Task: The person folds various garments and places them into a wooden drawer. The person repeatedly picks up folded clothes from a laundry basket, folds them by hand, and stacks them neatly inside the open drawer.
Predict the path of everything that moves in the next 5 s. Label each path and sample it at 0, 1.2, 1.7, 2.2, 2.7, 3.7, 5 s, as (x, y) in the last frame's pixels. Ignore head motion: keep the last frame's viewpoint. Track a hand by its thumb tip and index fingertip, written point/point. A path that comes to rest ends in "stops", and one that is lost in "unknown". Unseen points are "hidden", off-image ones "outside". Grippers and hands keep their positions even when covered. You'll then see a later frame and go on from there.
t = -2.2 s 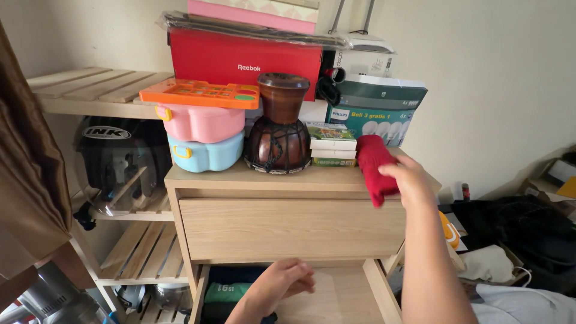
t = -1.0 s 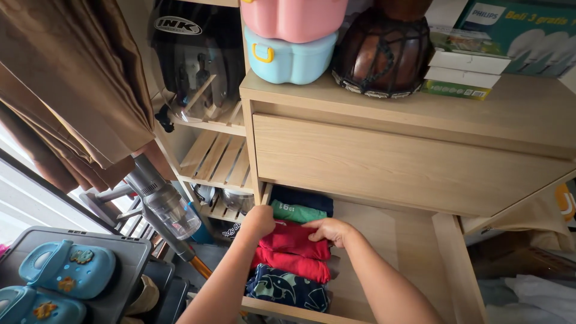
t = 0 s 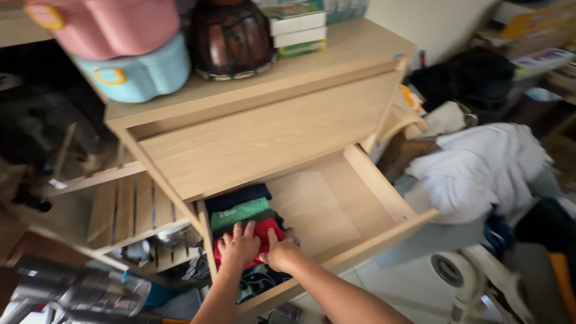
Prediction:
pale green folded garment: hidden outside outside (449, 230) (271, 214) (265, 213) (261, 216)
left hand: (256, 241)/(250, 223) outside outside (448, 212)/(439, 207) (252, 213)/(247, 207) (263, 216)/(253, 213) outside
right hand: (261, 255)/(274, 229) outside outside (452, 249)/(451, 219) (288, 209)/(283, 200) (272, 212)/(272, 201) outside

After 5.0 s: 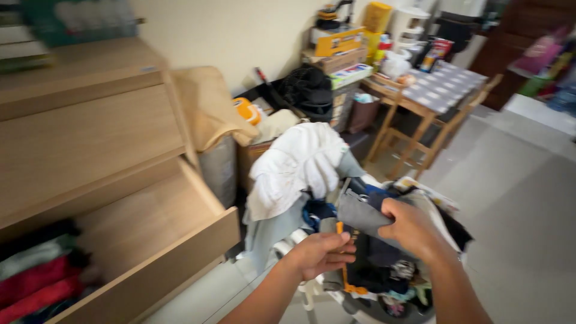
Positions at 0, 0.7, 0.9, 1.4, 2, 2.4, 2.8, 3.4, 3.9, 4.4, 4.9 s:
gray folded garment: (364, 216) (107, 247) (79, 245) (53, 248) (45, 252) (45, 241) stops
navy and charcoal folded garment bundle: hidden hidden hidden hidden hidden hidden hidden hidden (378, 219) (404, 217) (377, 200)
left hand: (342, 235)/(347, 243) (87, 228)/(95, 224) (37, 248)/(38, 245) outside (18, 260)/outside (26, 261)/(1, 255) (36, 267)/(12, 260) (35, 269)/(14, 261) (234, 213)/(239, 214) (383, 220)/(379, 224) (366, 197)/(373, 201)
right hand: (380, 233)/(386, 218) (130, 252)/(135, 242) (114, 236)/(121, 224) (91, 230)/(101, 219) (88, 232)/(107, 220) (83, 247)/(115, 233) (20, 321)/(25, 311) outside (273, 195)/(273, 191) (409, 214)/(425, 210) (380, 197)/(383, 197)

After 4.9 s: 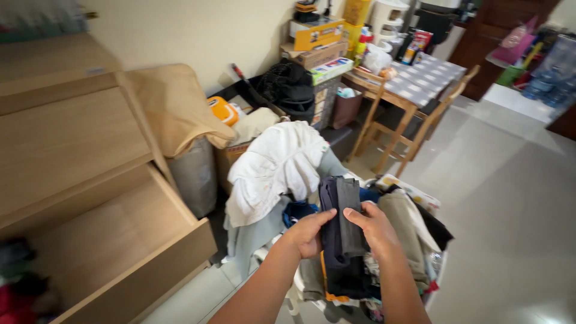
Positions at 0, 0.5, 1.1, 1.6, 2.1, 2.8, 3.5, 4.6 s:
navy and charcoal folded garment bundle: (342, 217) (141, 232) (70, 271) (101, 290) (113, 304) (117, 297) (105, 288) (105, 288)
beige folded garment: (404, 229) (404, 229) (404, 229) (404, 229) (404, 229) (404, 229) (404, 229) (271, 227)
left hand: (333, 211)/(342, 213) (138, 211)/(175, 208) (49, 253)/(71, 258) (88, 283)/(90, 282) (114, 292)/(120, 292) (114, 310)/(122, 283) (254, 239)/(261, 240) (260, 191)/(269, 187)
right hand: (348, 209)/(353, 207) (165, 222)/(177, 213) (101, 278)/(92, 266) (121, 292)/(101, 285) (121, 304)/(112, 288) (142, 278)/(144, 252) (352, 201)/(356, 197) (266, 226)/(271, 217)

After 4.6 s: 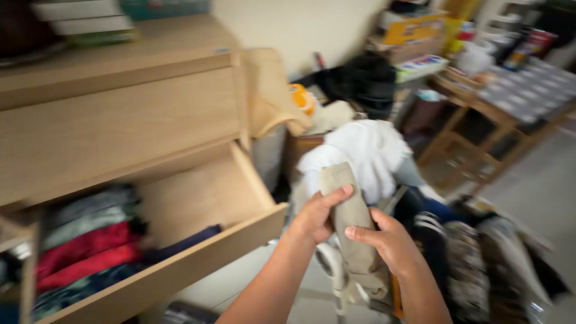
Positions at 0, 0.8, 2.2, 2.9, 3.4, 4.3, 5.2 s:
beige folded garment: (354, 229) (199, 218) (192, 227) stops
white multicolor patterned garment: (466, 265) (466, 265) (466, 265) (422, 222) (253, 197) (196, 227) (190, 209)
left hand: (348, 189)/(354, 186) (179, 225)/(178, 220) (309, 215)/(313, 211) (418, 232)/(419, 237) (243, 174)/(247, 175) (185, 219)/(186, 220) (268, 193)/(264, 194)
right hand: (349, 227)/(351, 217) (219, 215)/(210, 208) (402, 193)/(402, 190) (427, 241)/(441, 222) (254, 197)/(257, 189) (199, 222)/(195, 223) (296, 183)/(299, 177)

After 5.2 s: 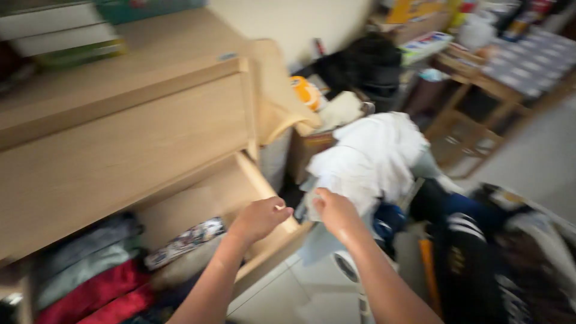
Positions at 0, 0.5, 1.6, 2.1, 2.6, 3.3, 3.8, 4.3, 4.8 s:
black garment with white stripes and stars: (466, 265) (486, 266) (209, 206) (184, 232) (188, 228) (192, 223) stops
brown batik patterned garment: (531, 270) (531, 270) (531, 270) (531, 270) (531, 270) (531, 270) (516, 255) (439, 203) (251, 205)
left hand: (286, 216)/(280, 215) (436, 259)/(434, 264) (192, 201)/(187, 192) (165, 228)/(166, 227) (195, 248)/(173, 224) (360, 224)/(357, 222) (485, 266)/(485, 268) (443, 207)/(443, 212) (237, 184)/(238, 182)
right hand: (317, 202)/(318, 193) (456, 252)/(483, 236) (234, 212)/(223, 201) (202, 222)/(199, 224) (204, 231)/(209, 215) (404, 197)/(402, 197) (510, 261)/(529, 255) (450, 238)/(459, 222) (276, 208)/(272, 199)

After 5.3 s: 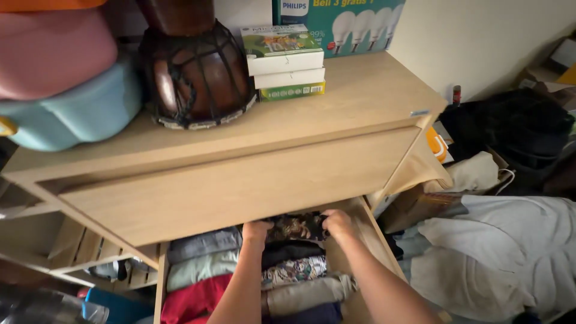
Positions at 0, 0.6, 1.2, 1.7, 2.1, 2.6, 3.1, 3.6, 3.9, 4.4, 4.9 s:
brown batik patterned garment: (293, 227) (276, 229) (293, 234) (293, 234) (293, 234) (293, 234) (293, 234) (293, 234) hidden hidden hidden
navy garment with Boys lettering: outside outside outside outside outside (433, 273) (304, 220) (285, 222) (282, 230) (287, 220) hidden
left hand: (272, 222)/(266, 214) (273, 229)/(269, 233) (381, 239)/(374, 238) outside outside (419, 240)/(415, 236) (276, 216)/(272, 216) (266, 228)/(261, 216) (272, 233)/(264, 219) (318, 242)/(315, 231) outside
right hand: (325, 225)/(322, 216) (281, 227)/(283, 218) (408, 235)/(405, 227) outside outside (451, 293)/(442, 278) (320, 219)/(325, 217) (305, 215)/(310, 210) (291, 219)/(303, 217) (335, 234)/(344, 226) outside

